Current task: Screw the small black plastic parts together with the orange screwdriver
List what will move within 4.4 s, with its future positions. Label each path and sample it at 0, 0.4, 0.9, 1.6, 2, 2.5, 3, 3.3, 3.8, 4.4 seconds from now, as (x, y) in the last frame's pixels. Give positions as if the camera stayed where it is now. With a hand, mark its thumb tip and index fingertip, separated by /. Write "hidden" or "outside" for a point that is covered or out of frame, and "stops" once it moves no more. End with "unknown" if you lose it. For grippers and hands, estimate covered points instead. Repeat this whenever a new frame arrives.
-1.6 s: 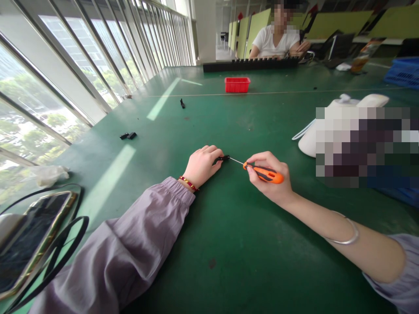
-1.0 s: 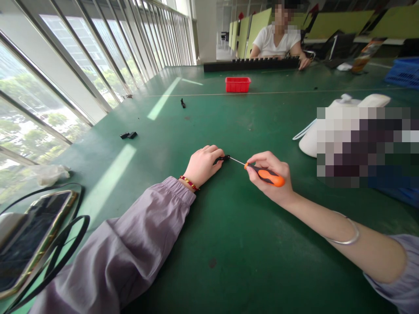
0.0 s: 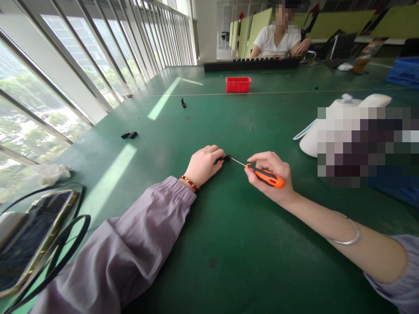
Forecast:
right hand: (247, 170)/(250, 164) (247, 171)/(250, 163) (246, 172)/(249, 162) (248, 173)/(250, 166) (247, 173)/(249, 166) (247, 173)/(249, 163) (247, 171)/(249, 162) (248, 170)/(251, 159) (248, 169)/(255, 155) (247, 170)/(252, 162)

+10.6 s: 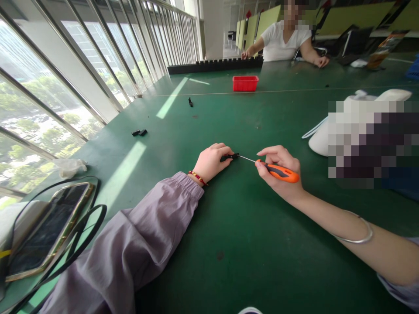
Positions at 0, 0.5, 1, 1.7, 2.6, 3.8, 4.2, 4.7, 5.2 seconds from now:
right hand: (256, 165)/(259, 159) (257, 164)/(260, 154) (258, 163)/(262, 151) (256, 164)/(258, 161) (256, 165)/(260, 155) (254, 170)/(253, 170) (253, 171)/(253, 170) (256, 166)/(258, 169) (255, 166)/(258, 158)

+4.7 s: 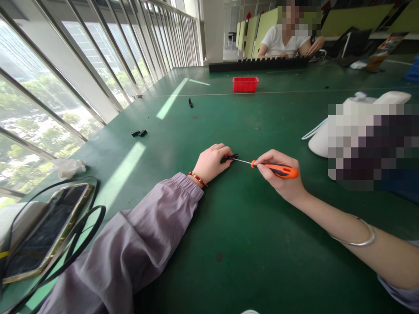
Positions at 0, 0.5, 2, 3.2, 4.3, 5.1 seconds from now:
orange and black screwdriver: (269, 168) (268, 167) (267, 170) (267, 171) (258, 184) (285, 192)
small black plastic part: (232, 157) (231, 157) (230, 156) (230, 156) (229, 161) (238, 176)
left hand: (229, 160)/(232, 159) (229, 161)/(230, 158) (229, 160)/(230, 159) (230, 161)/(230, 159) (229, 164)/(231, 163) (237, 182)/(240, 180)
right hand: (256, 167)/(258, 170) (255, 167)/(258, 159) (254, 170)/(257, 159) (253, 170)/(256, 157) (248, 184)/(251, 183) (274, 186)/(295, 181)

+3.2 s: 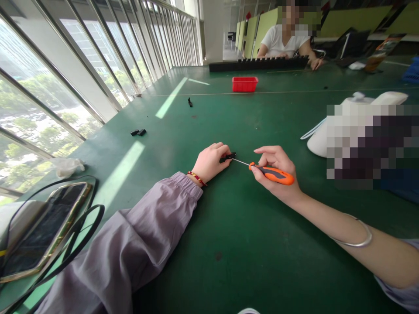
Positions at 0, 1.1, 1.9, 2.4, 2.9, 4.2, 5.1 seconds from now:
orange and black screwdriver: (266, 171) (257, 184) (284, 191) (291, 200) (284, 200) (274, 206) (269, 205)
small black plastic part: (230, 156) (229, 161) (237, 176) (239, 180) stops
left hand: (229, 160)/(230, 159) (229, 164)/(230, 162) (237, 182)/(239, 179) stops
right hand: (252, 169)/(255, 156) (247, 184)/(250, 182) (273, 185)/(294, 180) (283, 192)/(286, 192) (272, 198)/(279, 191) (260, 204)/(266, 197) (262, 206)/(265, 207)

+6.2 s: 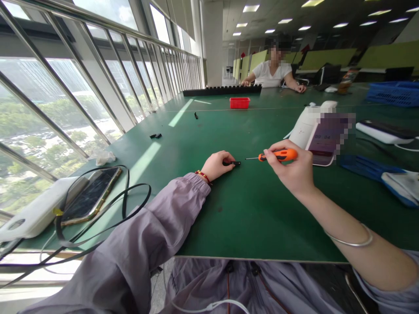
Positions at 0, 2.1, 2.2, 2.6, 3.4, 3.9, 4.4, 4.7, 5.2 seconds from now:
orange and black screwdriver: (274, 156) hidden (309, 148) (271, 153) (269, 154) (268, 159) (266, 163) stops

